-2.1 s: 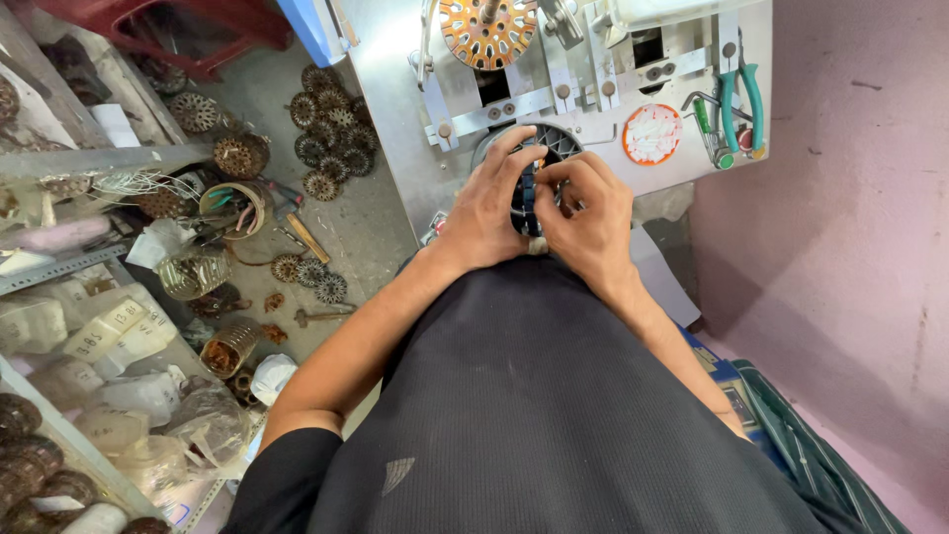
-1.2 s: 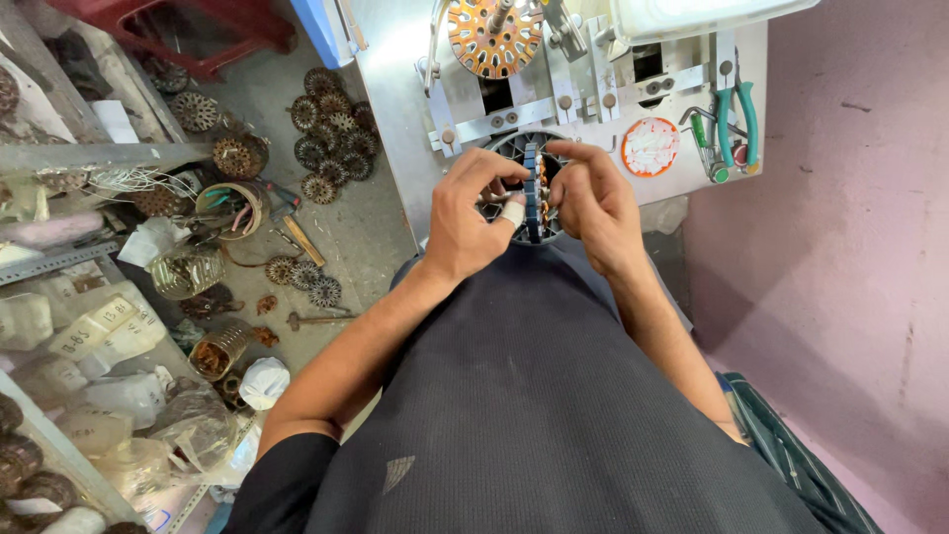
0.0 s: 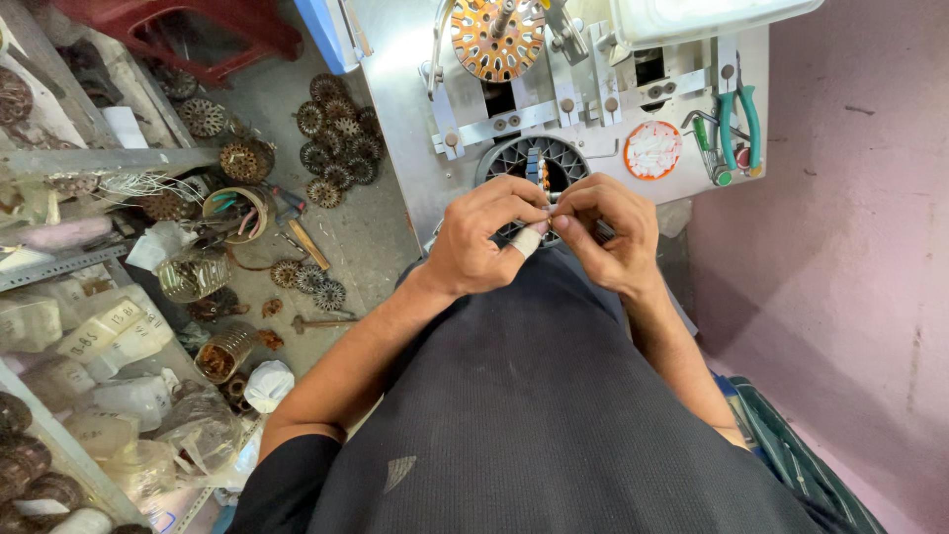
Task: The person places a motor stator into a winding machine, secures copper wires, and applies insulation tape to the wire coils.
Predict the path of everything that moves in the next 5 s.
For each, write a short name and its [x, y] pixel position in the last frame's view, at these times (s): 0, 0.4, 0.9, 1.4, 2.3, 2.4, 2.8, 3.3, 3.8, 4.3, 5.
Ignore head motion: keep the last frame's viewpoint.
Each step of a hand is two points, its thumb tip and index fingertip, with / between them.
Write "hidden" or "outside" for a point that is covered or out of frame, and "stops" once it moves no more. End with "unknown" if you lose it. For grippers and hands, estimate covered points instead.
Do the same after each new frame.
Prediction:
white insulation strip: [550, 212] [547, 188] [546, 191] [544, 193] hidden hidden hidden hidden hidden hidden hidden
white insulation strip: hidden hidden hidden hidden hidden hidden hidden [577, 199] [552, 192] [550, 199] [544, 174]
left hand: [539, 223]/[536, 215] [537, 221]/[539, 173] [550, 249]/[538, 147] [516, 200]/[514, 180] [547, 215]/[552, 193] [567, 230]/[575, 214] [567, 233]/[567, 223] [549, 202]/[551, 191] [542, 200]/[540, 185] [539, 205]/[538, 198] [556, 242]/[538, 146]
right hand: [554, 216]/[564, 211] [558, 197]/[559, 176] [551, 190]/[547, 179] [555, 197]/[560, 182] [639, 150]/[559, 140] [646, 152]/[559, 137] [634, 169]/[554, 141] [617, 166]/[570, 189] [560, 193]/[569, 188] [556, 202]/[559, 196] [551, 177]/[554, 167]

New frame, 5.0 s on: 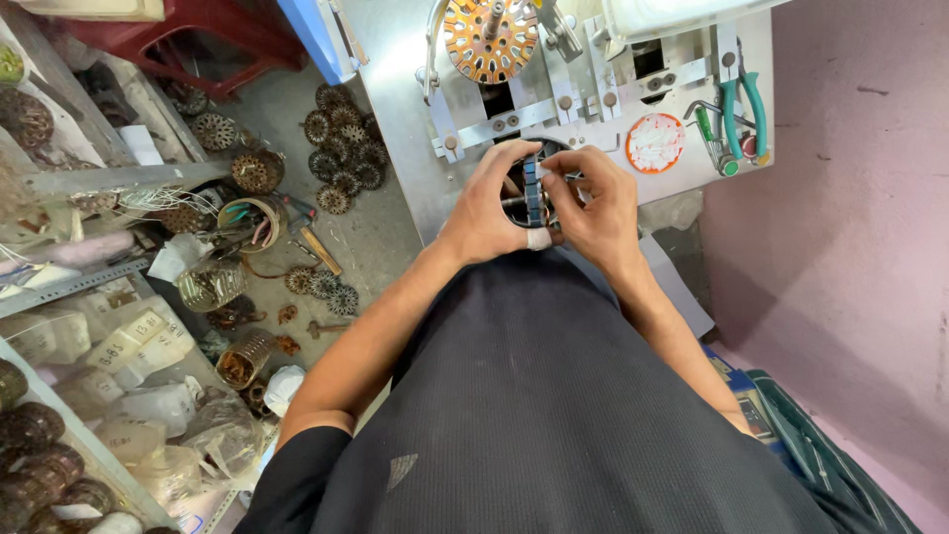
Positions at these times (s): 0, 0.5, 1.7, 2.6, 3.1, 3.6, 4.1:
left hand: [557, 239]/[534, 144] [556, 239]/[540, 156] [524, 206]/[525, 196] [530, 203]/[531, 181] [533, 217]/[535, 207] [532, 214]/[536, 191] [552, 254]/[537, 149]
right hand: [549, 174]/[550, 164] [545, 189]/[546, 182] [551, 204]/[550, 196] [551, 219]/[550, 211] [556, 216]/[563, 206] [555, 200]/[553, 182] [550, 194]/[550, 184]

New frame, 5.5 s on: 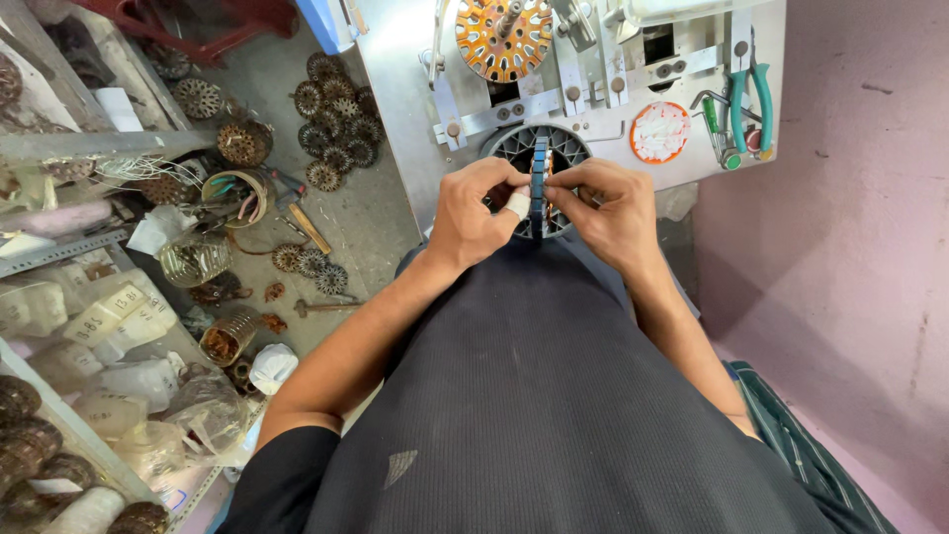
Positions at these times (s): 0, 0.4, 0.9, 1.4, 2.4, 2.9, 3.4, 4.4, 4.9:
left hand: [526, 188]/[525, 180] [567, 221]/[573, 205] [543, 195]/[547, 184] [544, 206]/[545, 199] [549, 230]/[551, 143] [535, 205]/[528, 176] [523, 186]/[530, 177] [550, 213]/[558, 180] [570, 229]/[574, 216]
right hand: [553, 193]/[555, 181] [603, 164]/[559, 151] [568, 192]/[573, 186] [560, 205]/[568, 187] [561, 176]/[561, 170] [554, 189]/[558, 166] [550, 186]/[557, 180] [607, 156]/[580, 140] [641, 162]/[562, 143]

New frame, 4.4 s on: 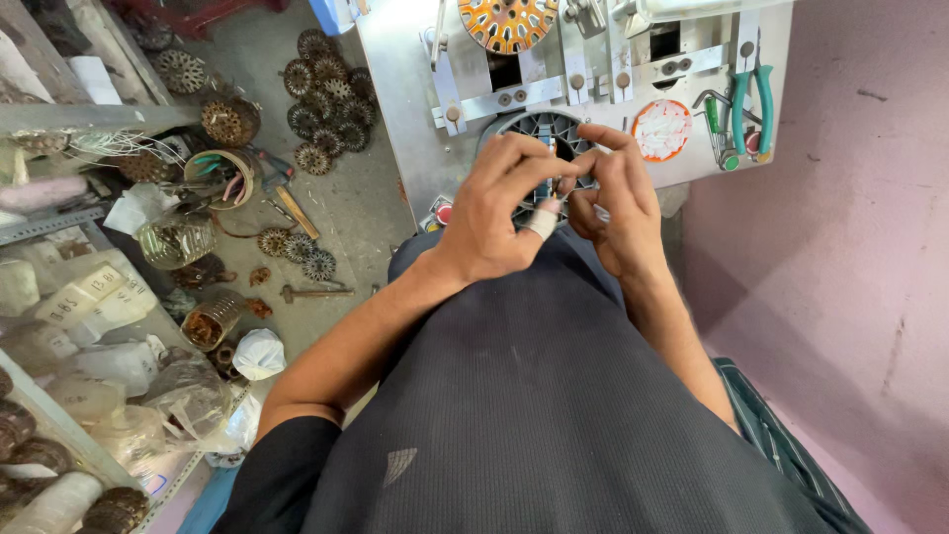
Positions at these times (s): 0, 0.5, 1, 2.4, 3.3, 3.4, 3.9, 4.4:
bunch of white insulation strips: hidden [586, 226] [606, 209] hidden [595, 158] [591, 160] [587, 162] [605, 171]
white insulation strip: hidden hidden [593, 181] [571, 174] [560, 146] [559, 148] [555, 160] [554, 162]
left hand: [554, 204]/[565, 171] [575, 222]/[579, 209] [568, 181]/[569, 171] [561, 176]/[562, 166] [567, 229]/[554, 114] [566, 228]/[557, 119] [561, 230]/[555, 119] [528, 170]/[529, 157]
right hand: [616, 147]/[587, 129] [652, 155]/[568, 131] [657, 137]/[593, 167] [579, 181]/[583, 168] [570, 153]/[573, 136] [567, 154]/[570, 138] [561, 163]/[567, 149] [567, 168]/[570, 158]

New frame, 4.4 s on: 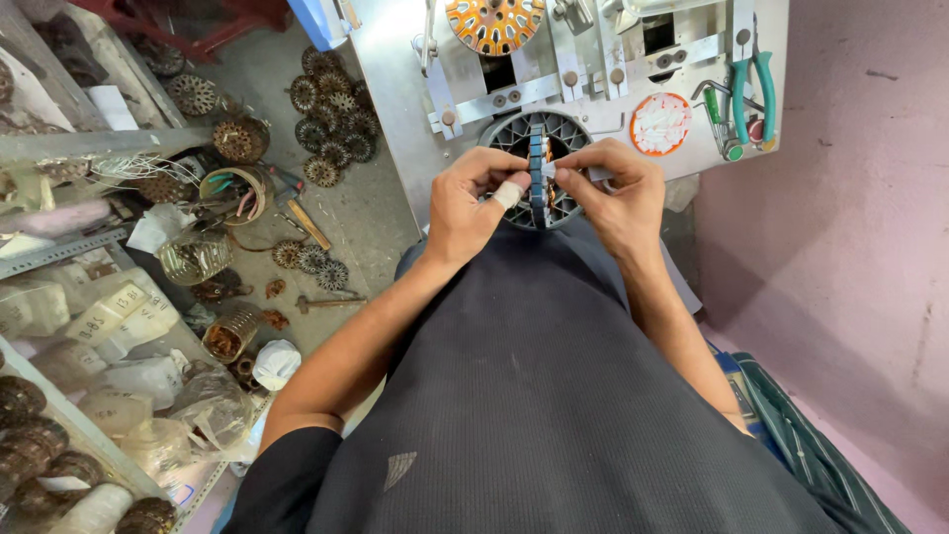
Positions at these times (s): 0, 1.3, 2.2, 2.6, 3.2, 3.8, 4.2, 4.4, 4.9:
blue-edged motor stator with copper coils: [540, 177] [529, 153] [529, 153] [529, 153] [520, 190] [520, 180] [523, 185] stops
white insulation strip: hidden [593, 211] [635, 191] [551, 195] [525, 167] [530, 185] stops
left hand: [522, 179]/[522, 166] [576, 205]/[585, 198] [628, 201]/[632, 190] [532, 204]/[541, 196] [541, 242]/[524, 144] [524, 225]/[506, 145] [517, 203]/[509, 173] [518, 205]/[512, 189] [506, 194]/[511, 182]
right hand: [560, 175]/[562, 165] [633, 182]/[564, 147] [639, 194]/[648, 186] [562, 197]/[565, 172] [537, 177]/[540, 160] [537, 196]/[536, 177] [543, 192]/[540, 182] [540, 190]/[546, 186] [549, 187]/[551, 175]

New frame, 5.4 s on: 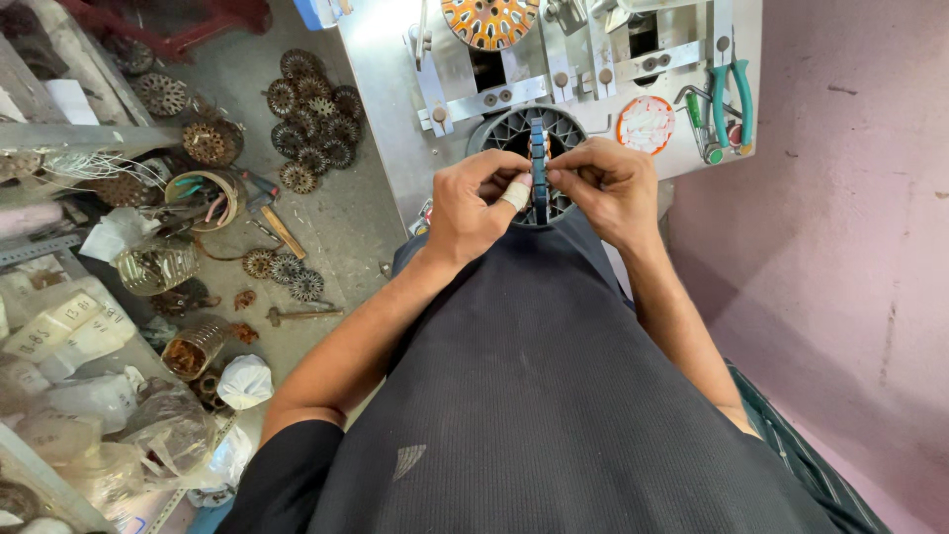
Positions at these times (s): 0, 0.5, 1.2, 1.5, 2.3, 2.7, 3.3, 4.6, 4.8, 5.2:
blue-edged motor stator with copper coils: [540, 172] [541, 169] [542, 163] [543, 160] [543, 160] [542, 176] [543, 166] [545, 138] stops
white insulation strip: hidden hidden [569, 190] [556, 205] [551, 190] [552, 148] [551, 167] hidden hidden hidden
left hand: [525, 177]/[527, 166] [578, 225]/[580, 210] [560, 182]/[561, 174] [549, 187]/[562, 179] [539, 201]/[543, 189] [563, 229]/[539, 116] [553, 210]/[534, 122] [573, 213]/[585, 184] [578, 213]/[586, 192] [562, 178]/[565, 162]
right hand: [551, 176]/[553, 164] [647, 138]/[563, 136] [595, 179]/[579, 164] [571, 200]/[570, 194] [558, 192]/[560, 171] [558, 155]/[560, 138] [551, 178]/[552, 160] [630, 123]/[575, 128] [626, 128]/[572, 131] [584, 180]/[586, 169]

